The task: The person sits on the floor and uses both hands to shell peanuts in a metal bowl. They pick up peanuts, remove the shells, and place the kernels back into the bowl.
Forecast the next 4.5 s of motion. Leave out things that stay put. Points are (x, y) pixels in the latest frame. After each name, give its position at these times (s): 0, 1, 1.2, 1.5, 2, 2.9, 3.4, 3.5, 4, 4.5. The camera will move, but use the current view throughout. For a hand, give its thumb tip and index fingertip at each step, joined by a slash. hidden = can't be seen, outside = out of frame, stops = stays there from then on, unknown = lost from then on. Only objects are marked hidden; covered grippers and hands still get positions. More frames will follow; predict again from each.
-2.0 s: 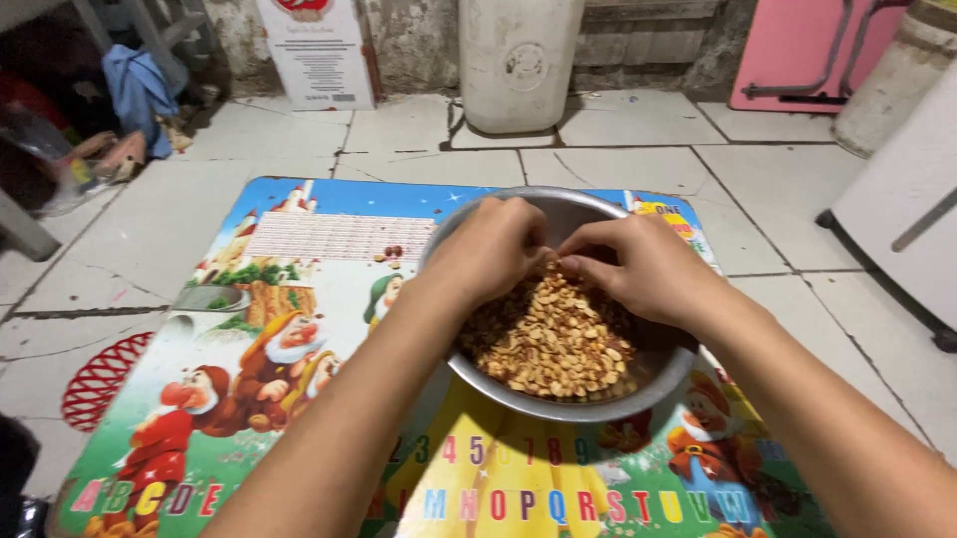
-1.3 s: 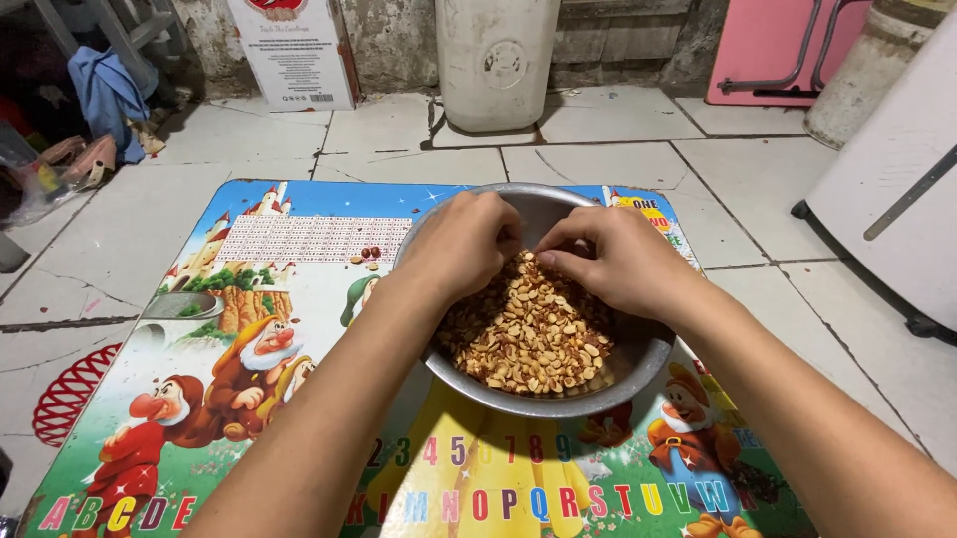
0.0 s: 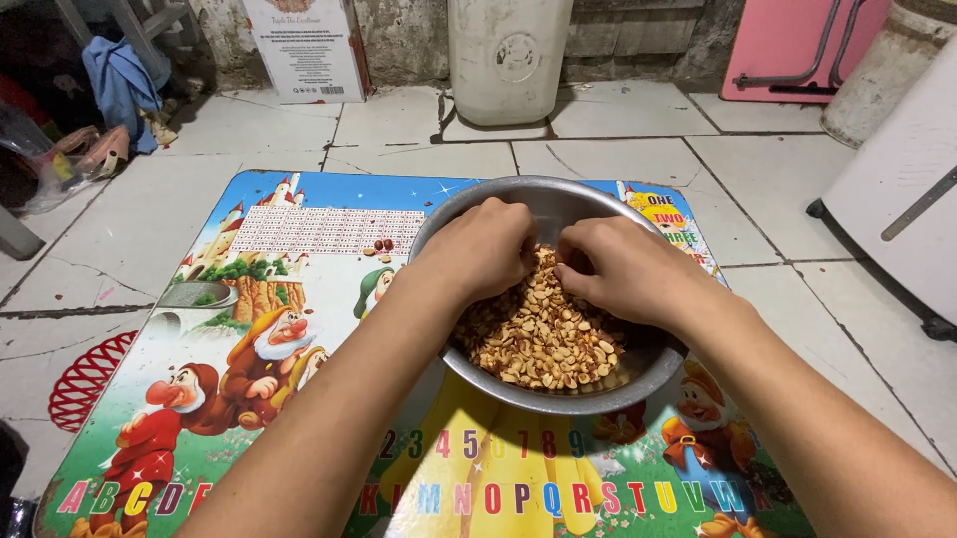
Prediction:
left hand: (520, 251)/(511, 269) (525, 240)/(531, 249) (529, 246)/(531, 254) (531, 243)/(530, 254) (529, 241)/(530, 260) (529, 248)/(551, 253) (500, 276)/(504, 277) (497, 284)/(496, 284) (498, 282)/(487, 288) (519, 283)/(497, 290)
right hand: (560, 274)/(564, 266) (557, 267)/(556, 263) (558, 272)/(555, 267) (560, 276)/(555, 273) (555, 277)/(569, 278) (564, 267)/(553, 257) (543, 308)/(547, 299) (541, 312)/(544, 308) (560, 282)/(551, 279) (560, 279)/(553, 274)

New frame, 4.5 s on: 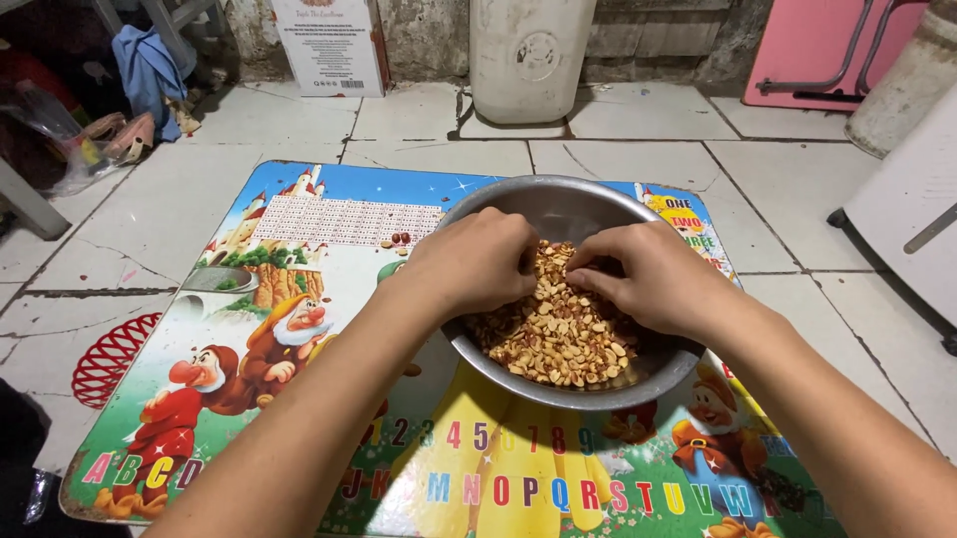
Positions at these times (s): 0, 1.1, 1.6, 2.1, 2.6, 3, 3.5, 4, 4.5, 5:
left hand: (534, 277)/(513, 284) (535, 279)/(522, 279) (522, 277)/(513, 287) (532, 265)/(529, 267) (538, 266)/(530, 270) (539, 291)/(532, 289) (537, 271)/(538, 269) (529, 270)/(535, 266) (533, 256)/(539, 269) (527, 258)/(549, 262)
right hand: (575, 276)/(568, 271) (568, 289)/(568, 273) (577, 303)/(579, 294) (577, 278)/(578, 282) (567, 283)/(576, 292) (562, 310)/(564, 305) (571, 296)/(575, 294) (578, 294)/(577, 295) (575, 276)/(571, 274) (569, 280)/(559, 283)

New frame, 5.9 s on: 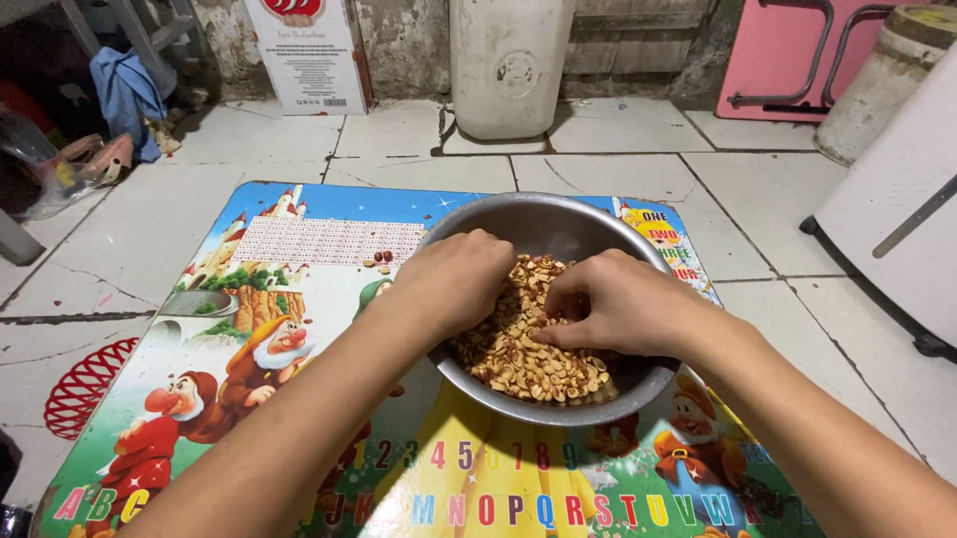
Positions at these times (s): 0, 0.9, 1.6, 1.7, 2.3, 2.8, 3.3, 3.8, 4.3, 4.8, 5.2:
left hand: (494, 278)/(494, 283) (511, 290)/(504, 285) (501, 286)/(500, 290) (508, 286)/(504, 291) (506, 295)/(497, 294) (497, 292)/(503, 297) (499, 288)/(510, 287) (502, 287)/(511, 278) (495, 338)/(492, 328) (510, 319)/(505, 315) (511, 305)/(505, 308)
right hand: (548, 332)/(549, 319) (552, 294)/(555, 292) (555, 299)/(553, 300) (556, 299)/(553, 300) (552, 319)/(560, 309) (560, 294)/(565, 299) (556, 281)/(566, 292) (558, 282)/(564, 289) (533, 351)/(542, 350) (542, 314)/(533, 321) (554, 291)/(548, 296)

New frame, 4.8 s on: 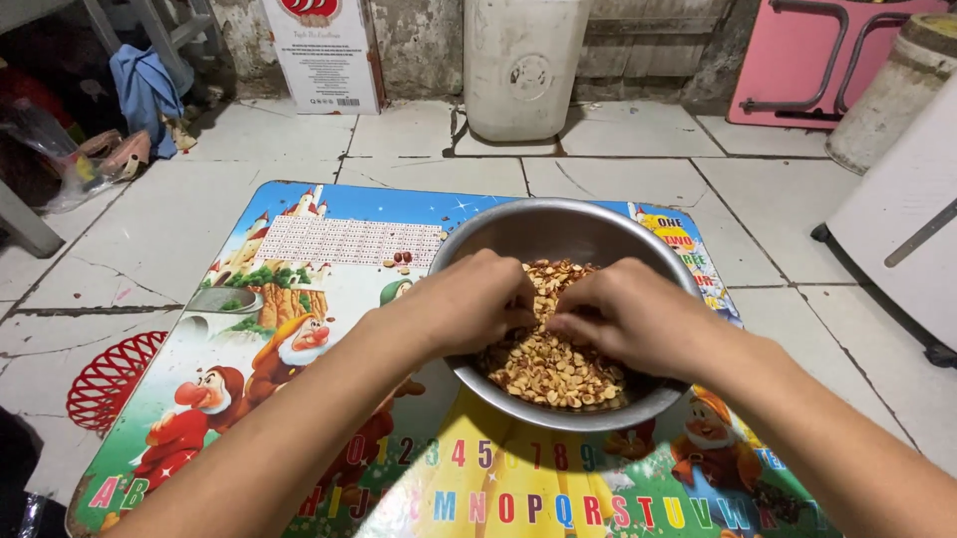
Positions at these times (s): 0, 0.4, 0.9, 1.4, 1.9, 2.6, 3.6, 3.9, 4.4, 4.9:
left hand: (529, 322)/(524, 318) (531, 308)/(525, 310) (523, 313)/(520, 315) (531, 298)/(530, 303) (522, 287)/(533, 288) (534, 289)/(533, 293) (511, 293)/(524, 279) (514, 290)/(520, 296) (522, 306)/(513, 314) (520, 319)/(518, 323)
right hand: (561, 318)/(552, 324) (573, 295)/(566, 299) (557, 336)/(554, 326) (565, 323)/(555, 315) (566, 299)/(552, 295) (571, 294)/(562, 298) (544, 349)/(549, 345) (547, 356)/(554, 355) (553, 343)/(556, 349) (563, 342)/(557, 340)

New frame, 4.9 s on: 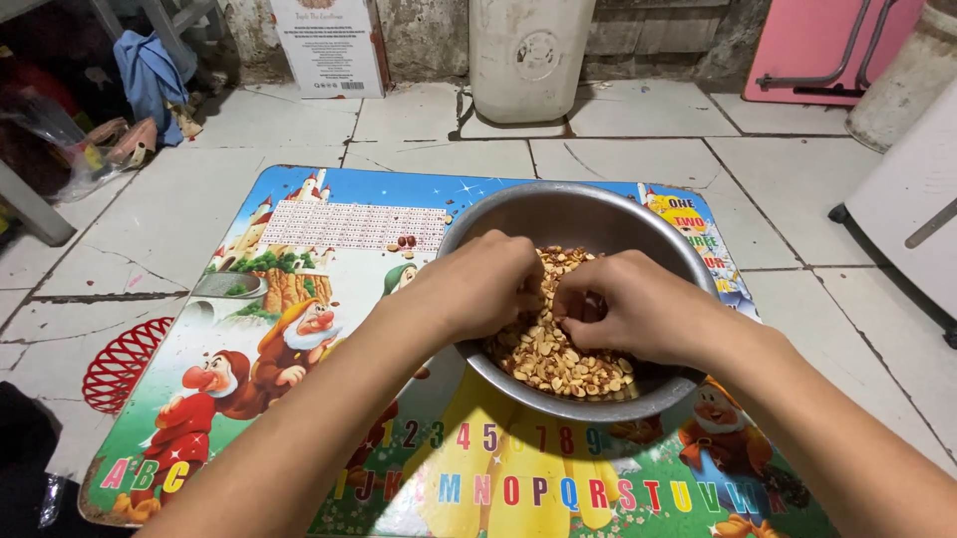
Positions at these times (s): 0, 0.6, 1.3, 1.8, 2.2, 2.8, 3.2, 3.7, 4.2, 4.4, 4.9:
left hand: (526, 301)/(523, 305) (530, 260)/(528, 275) (524, 262)/(518, 279) (519, 262)/(516, 278) (518, 265)/(518, 281) (525, 263)/(519, 279) (531, 261)/(521, 279) (536, 264)/(531, 279) (543, 284)/(532, 287) (535, 281)/(528, 289) (529, 267)/(520, 281)
right hand: (569, 324)/(563, 323) (585, 276)/(572, 265) (583, 266)/(572, 260) (583, 275)/(576, 267) (583, 279)/(581, 271) (583, 265)/(572, 261) (586, 262)/(572, 259) (585, 275)/(576, 269) (571, 305)/(567, 287) (572, 314)/(574, 300) (572, 310)/(574, 306)

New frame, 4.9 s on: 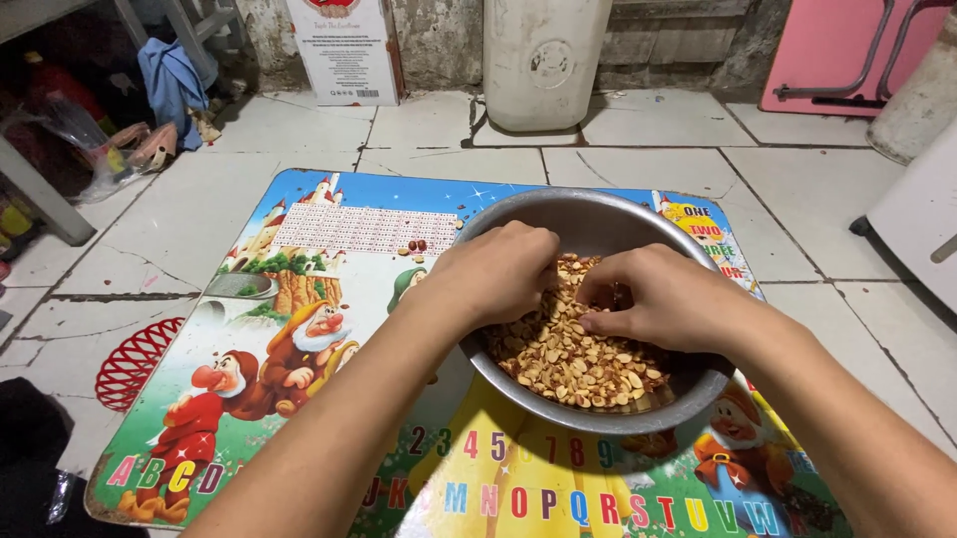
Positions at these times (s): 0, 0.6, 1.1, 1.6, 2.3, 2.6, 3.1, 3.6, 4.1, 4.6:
left hand: (541, 272)/(531, 286) (538, 271)/(539, 276) (545, 285)/(546, 263) (521, 273)/(532, 276) (520, 289)/(533, 275) (522, 294)/(533, 275) (530, 279)/(533, 275) (536, 267)/(543, 268) (539, 276)/(544, 277) (525, 270)/(526, 273)
right hand: (585, 317)/(587, 313) (590, 289)/(589, 292) (590, 282)/(597, 293) (590, 288)/(591, 288) (592, 304)/(588, 299) (592, 310)/(590, 306) (589, 305)/(596, 307) (580, 274)/(578, 258) (580, 279)/(577, 269) (599, 281)/(585, 284)

